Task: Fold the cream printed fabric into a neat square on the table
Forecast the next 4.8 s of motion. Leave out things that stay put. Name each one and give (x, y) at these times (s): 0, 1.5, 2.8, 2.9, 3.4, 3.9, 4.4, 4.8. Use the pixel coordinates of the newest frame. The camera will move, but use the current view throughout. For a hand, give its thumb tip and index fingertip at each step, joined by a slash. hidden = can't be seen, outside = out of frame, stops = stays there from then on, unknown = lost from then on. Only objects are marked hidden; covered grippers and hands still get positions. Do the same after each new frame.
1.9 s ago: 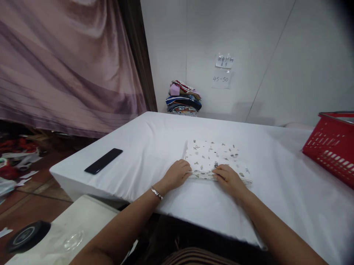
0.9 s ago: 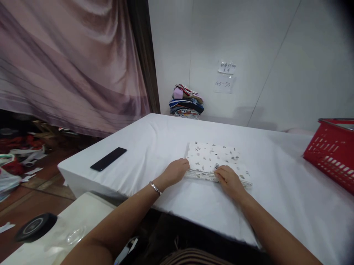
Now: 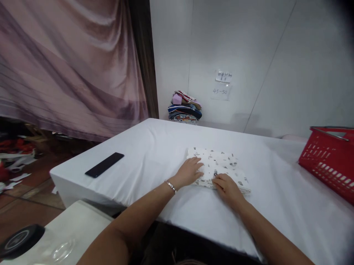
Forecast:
left hand: (202, 174)/(203, 168) (207, 165)/(203, 157) (198, 165)/(198, 160) (193, 163)/(195, 161) (184, 180)/(183, 176) (183, 177)/(181, 178) stops

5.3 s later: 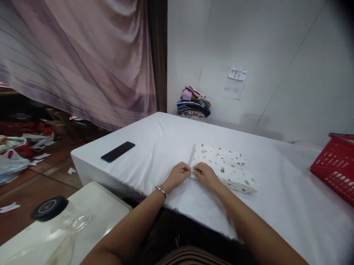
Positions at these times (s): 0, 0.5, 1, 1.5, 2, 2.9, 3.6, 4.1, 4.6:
left hand: (189, 172)/(190, 172) (190, 173)/(190, 173) (189, 174)/(190, 175) (191, 174)/(191, 174) (187, 173)/(189, 174) (190, 172)/(192, 175) (189, 173)/(191, 174) (194, 168)/(196, 171) (195, 167)/(195, 171)
right hand: (194, 172)/(194, 173) (195, 171)/(194, 173) (195, 174)/(194, 175) (196, 170)/(196, 173) (196, 173)/(194, 174) (194, 173)/(195, 173) (196, 174)/(195, 175) (212, 180)/(207, 176) (249, 179)/(243, 176)

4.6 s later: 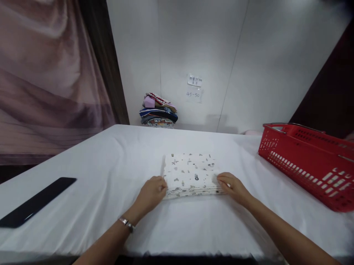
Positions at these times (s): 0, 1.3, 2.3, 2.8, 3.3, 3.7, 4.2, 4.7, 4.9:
cream printed fabric: (191, 174) (191, 176) (189, 175) (192, 174) (192, 175) (193, 174) (207, 168) stops
left hand: (166, 187)/(167, 192) (182, 167)/(175, 158) (181, 166)/(175, 158) (177, 172)/(172, 164) unknown
right hand: (221, 182)/(215, 180) (197, 165)/(199, 158) (193, 179)/(194, 168) (196, 182)/(195, 171) (216, 168)/(216, 168) (214, 170)/(213, 171) (228, 168)/(231, 166) (211, 174)/(207, 172) (196, 180)/(193, 181)

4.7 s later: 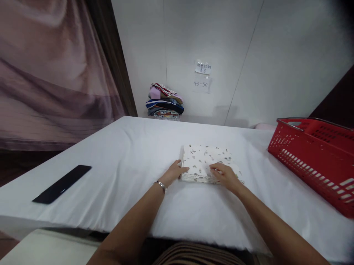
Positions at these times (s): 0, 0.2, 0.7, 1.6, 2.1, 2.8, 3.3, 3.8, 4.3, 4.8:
left hand: (190, 168)/(182, 161) (189, 168)/(182, 161) (188, 167)/(182, 161) (183, 177)/(185, 162) (186, 173)/(181, 162) stops
right hand: (213, 170)/(209, 168) (197, 175)/(194, 176) (190, 175)/(188, 176) (188, 175)/(186, 179) (189, 178)/(185, 181) (183, 156)/(186, 150) (180, 154)/(183, 147) (191, 174)/(191, 163) (217, 168)/(219, 160) (232, 168)/(238, 161)

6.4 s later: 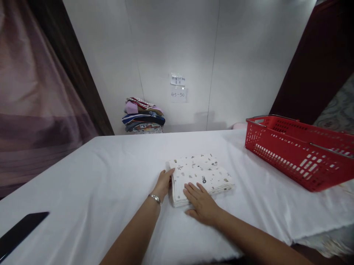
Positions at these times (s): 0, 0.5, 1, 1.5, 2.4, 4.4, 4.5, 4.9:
right hand: (188, 213)/(183, 191) (189, 212)/(183, 193) (188, 213)/(183, 192) (190, 207)/(187, 186) (214, 170)/(216, 162) (208, 151)/(208, 150) (208, 151)/(208, 149) (206, 158)/(206, 150)

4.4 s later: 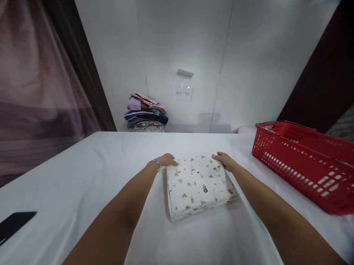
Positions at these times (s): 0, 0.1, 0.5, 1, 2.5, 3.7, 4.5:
left hand: (177, 164)/(174, 161) (178, 162)/(175, 159) (185, 170)/(183, 160) (190, 184)/(187, 172) (170, 205)/(169, 210) (168, 201)/(169, 203) (170, 180)/(169, 175)
right hand: (212, 157)/(212, 155) (211, 156)/(211, 154) (209, 163)/(210, 155) (203, 179)/(201, 170) (176, 200)/(177, 207) (175, 209)/(174, 210) (176, 208)/(172, 207)

